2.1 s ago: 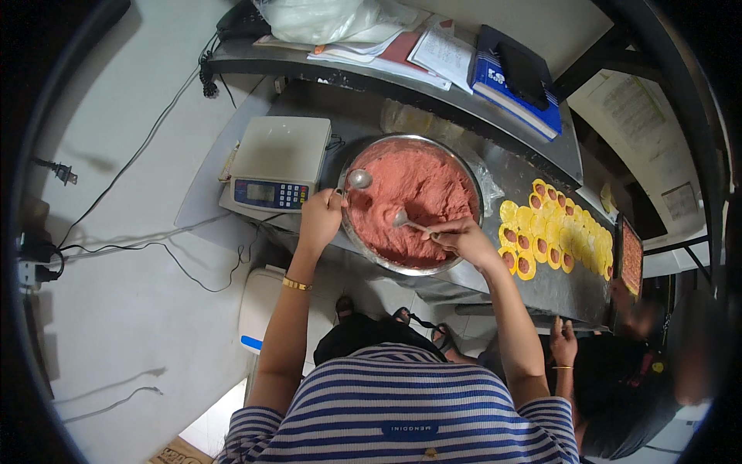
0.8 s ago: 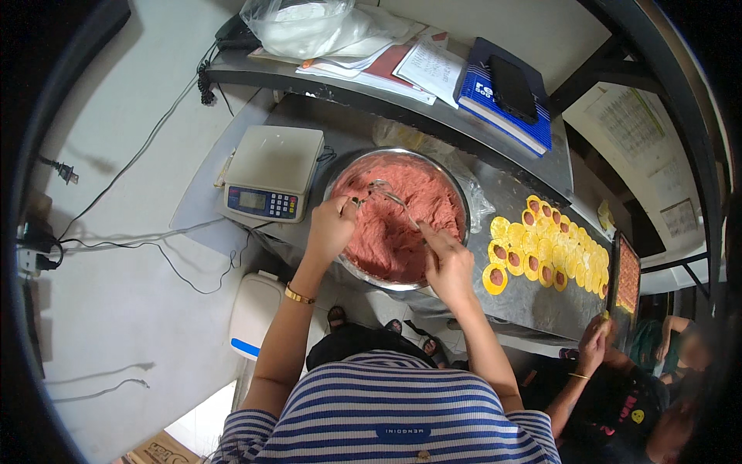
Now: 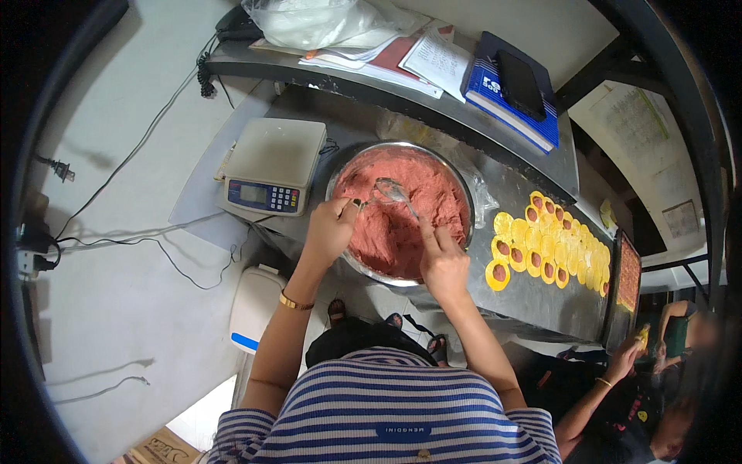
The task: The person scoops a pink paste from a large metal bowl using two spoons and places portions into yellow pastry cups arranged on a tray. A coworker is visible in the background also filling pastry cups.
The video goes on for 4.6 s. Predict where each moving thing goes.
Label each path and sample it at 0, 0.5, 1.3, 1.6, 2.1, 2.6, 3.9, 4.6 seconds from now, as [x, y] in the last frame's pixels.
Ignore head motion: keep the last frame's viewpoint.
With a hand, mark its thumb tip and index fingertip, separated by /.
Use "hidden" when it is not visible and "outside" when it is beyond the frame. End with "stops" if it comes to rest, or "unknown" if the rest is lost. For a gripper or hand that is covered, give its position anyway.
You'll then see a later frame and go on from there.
round metal measuring spoon: [374, 200] [374, 209] [383, 218] [380, 203] [400, 212] [434, 200] [353, 221] [347, 186]
oval metal tablespoon: [405, 201] [399, 212] [403, 213] [422, 213] [421, 227] [455, 245] [560, 257] [372, 209]
left hand: [352, 204]/[348, 218] [354, 212]/[350, 224] [367, 225]/[365, 226] [366, 210]/[362, 213] [388, 221]/[379, 223] [418, 218]/[418, 212] [333, 232]/[332, 229] [327, 197]/[328, 205]
right hand: [431, 250]/[425, 216] [425, 260]/[420, 224] [422, 257]/[418, 232] [436, 261]/[433, 234] [437, 254]/[436, 233] [472, 268]/[467, 261] [563, 287]/[560, 277] [393, 233]/[392, 234]

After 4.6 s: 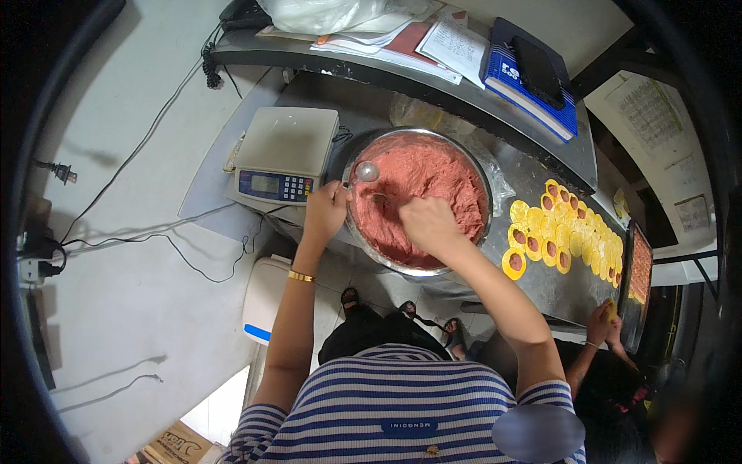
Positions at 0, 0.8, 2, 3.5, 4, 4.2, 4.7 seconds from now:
round metal measuring spoon: [362, 174] [359, 184] [397, 186] [398, 196] [388, 190] [392, 188] [409, 175]
oval metal tablespoon: [388, 197] [424, 210] [427, 185] [421, 190] [415, 191] [418, 195] [442, 218]
left hand: [341, 186]/[343, 193] [340, 191]/[342, 201] [379, 189]/[374, 208] [388, 202]/[382, 203] [379, 198]/[373, 200] [384, 200]/[375, 203] [388, 193]/[381, 195]
right hand: [410, 222]/[409, 222] [449, 229]/[439, 224] [455, 240]/[449, 206] [441, 239]/[435, 212] [441, 235]/[434, 208] [439, 232]/[435, 213] [460, 237]/[451, 235]

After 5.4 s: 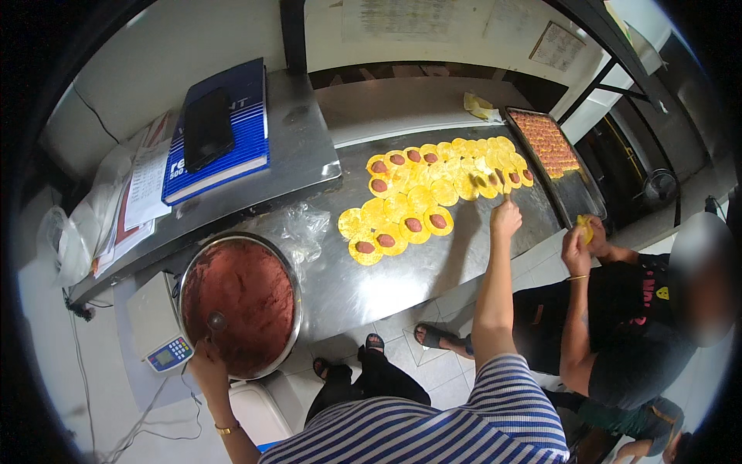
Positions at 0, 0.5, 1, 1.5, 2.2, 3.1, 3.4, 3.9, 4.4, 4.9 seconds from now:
round metal measuring spoon: [215, 325] [227, 329] [203, 326] [206, 318] [207, 324] [214, 331] [211, 336] [220, 332] [207, 321] [241, 318]
oval metal tablespoon: [502, 186] [341, 243] [238, 315] [261, 344] [228, 317] [233, 318] [236, 309] [230, 318] [223, 316] [271, 289]
left hand: [207, 346]/[210, 347] [212, 348]/[215, 347] [194, 344]/[199, 346] [201, 338]/[209, 341] [200, 336]/[210, 347] [206, 342]/[211, 351] [201, 347]/[208, 357] [216, 343]/[217, 344] [208, 337]/[210, 338] [240, 331]/[237, 329]
right hand: [508, 201]/[511, 190] [383, 253]/[367, 245] [263, 309]/[266, 306] [280, 345]/[287, 342] [275, 330]/[243, 314] [286, 340]/[250, 322] [281, 329]/[257, 312] [265, 340]/[249, 324] [270, 334]/[248, 316] [303, 301]/[294, 306]

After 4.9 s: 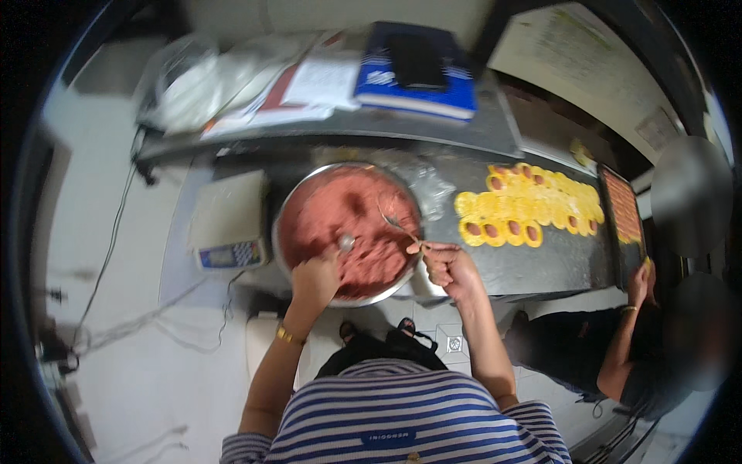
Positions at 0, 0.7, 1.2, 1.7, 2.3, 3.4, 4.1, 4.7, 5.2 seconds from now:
round metal measuring spoon: [343, 245] [310, 249] [344, 264] [310, 244] [308, 244] [339, 254] [332, 248] [336, 242] [322, 245]
oval metal tablespoon: [400, 226] [604, 228] [420, 216] [350, 253] [367, 274] [374, 238] [376, 233] [357, 239] [351, 236]
left hand: [336, 256]/[332, 254] [295, 261]/[288, 264] [316, 269]/[314, 273] [286, 263]/[291, 263] [291, 259]/[297, 265] [330, 260]/[328, 259] [322, 250]/[322, 258] [314, 245]/[315, 261] [304, 250]/[305, 267]
right hand: [429, 249]/[415, 250] [597, 248]/[602, 240] [457, 237]/[447, 231] [378, 270]/[384, 270] [388, 274]/[382, 269] [415, 234]/[410, 229] [416, 258]/[395, 236] [394, 274]/[370, 243] [384, 280]/[370, 247]

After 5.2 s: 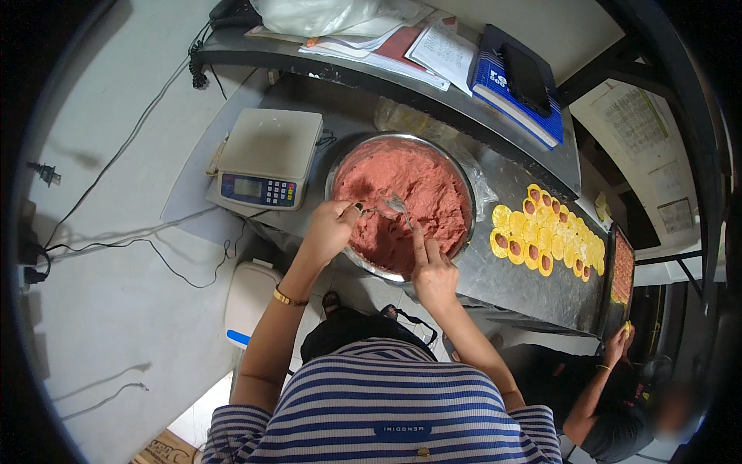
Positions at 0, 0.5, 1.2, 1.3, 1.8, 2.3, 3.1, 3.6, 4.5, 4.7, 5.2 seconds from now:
round metal measuring spoon: [376, 209] [374, 220] [346, 209] [354, 207] [359, 216] [374, 214] [380, 211] [381, 208] [379, 207] [382, 207] [391, 215]
oval metal tablespoon: [403, 210] [395, 214] [446, 169] [407, 214] [392, 216] [410, 201] [413, 208] [416, 207] [421, 205] [418, 208] [443, 224]
left hand: [355, 208]/[349, 225] [357, 225]/[353, 228] [338, 208]/[334, 215] [340, 210]/[334, 218] [343, 211]/[337, 230] [353, 216]/[351, 221] [362, 212]/[360, 214] [366, 211]/[360, 216] [366, 210]/[360, 214] [369, 209]/[363, 212] [377, 224]/[373, 223]
right hand: [421, 263]/[422, 226] [419, 234]/[408, 220] [453, 240]/[450, 224] [438, 249]/[430, 230] [421, 261]/[414, 228] [438, 236]/[430, 220] [436, 252]/[435, 221] [439, 257]/[439, 226] [446, 245]/[442, 223] [437, 251]/[434, 228] [462, 244]/[448, 244]

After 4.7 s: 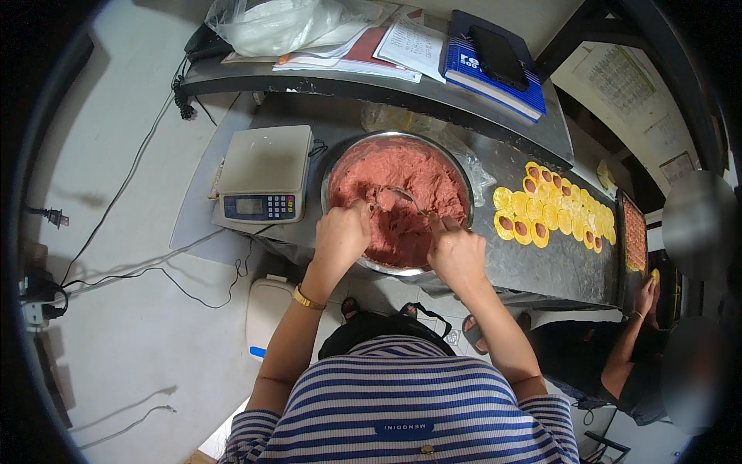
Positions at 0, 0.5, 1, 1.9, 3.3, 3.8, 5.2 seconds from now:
round metal measuring spoon: [378, 205] [389, 213] [383, 221] [357, 205] [364, 202] [369, 210] [369, 201]
oval metal tablespoon: [414, 202] [440, 214] [628, 240] [414, 223] [406, 206] [393, 212] [391, 203]
left hand: [366, 210]/[361, 214] [376, 224]/[372, 223] [362, 227]/[360, 236] [328, 215]/[330, 223] [349, 207]/[345, 224] [350, 213]/[348, 231] [356, 215]/[353, 219]
right hand: [438, 241]/[432, 219] [462, 230]/[448, 232] [610, 260]/[613, 253] [460, 229]/[437, 219] [437, 254]/[428, 217] [428, 260]/[418, 224] [420, 252]/[412, 222]

